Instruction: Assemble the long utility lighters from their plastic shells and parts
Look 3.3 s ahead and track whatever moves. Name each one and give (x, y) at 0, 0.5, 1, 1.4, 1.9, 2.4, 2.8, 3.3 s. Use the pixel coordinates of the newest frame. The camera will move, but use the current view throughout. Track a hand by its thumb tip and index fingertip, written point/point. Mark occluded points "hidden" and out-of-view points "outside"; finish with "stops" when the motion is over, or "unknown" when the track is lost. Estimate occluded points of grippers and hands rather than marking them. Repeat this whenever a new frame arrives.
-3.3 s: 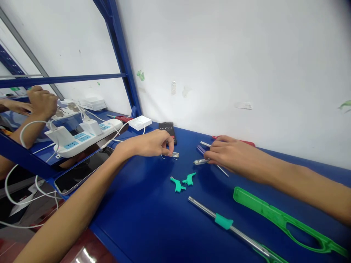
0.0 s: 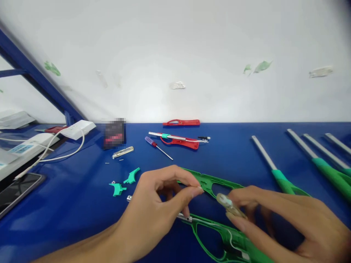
clear lighter fuel tank: hidden hidden (229, 214) (228, 215) (227, 222) stops
tiny metal clip: (202, 188) (206, 193) (208, 205) (207, 208) hidden hidden hidden hidden
left hand: (207, 189)/(204, 192) (206, 189)/(204, 198) (204, 199)/(207, 211) (201, 198)/(206, 215) (198, 203)/(205, 225) (189, 205)/(208, 227) (205, 211)/(211, 231) (210, 210)/(211, 228)

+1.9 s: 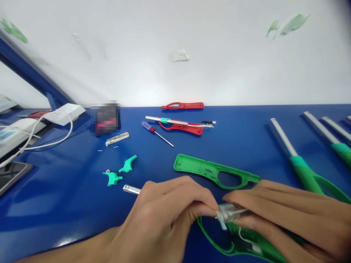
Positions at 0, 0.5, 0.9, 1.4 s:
left hand: (202, 195)/(212, 220) (192, 197)/(214, 221) (212, 204)/(219, 227) (218, 204)/(220, 224)
right hand: (253, 217)/(229, 204) (247, 229)/(233, 214) (256, 212)/(229, 205) (258, 216)/(227, 208)

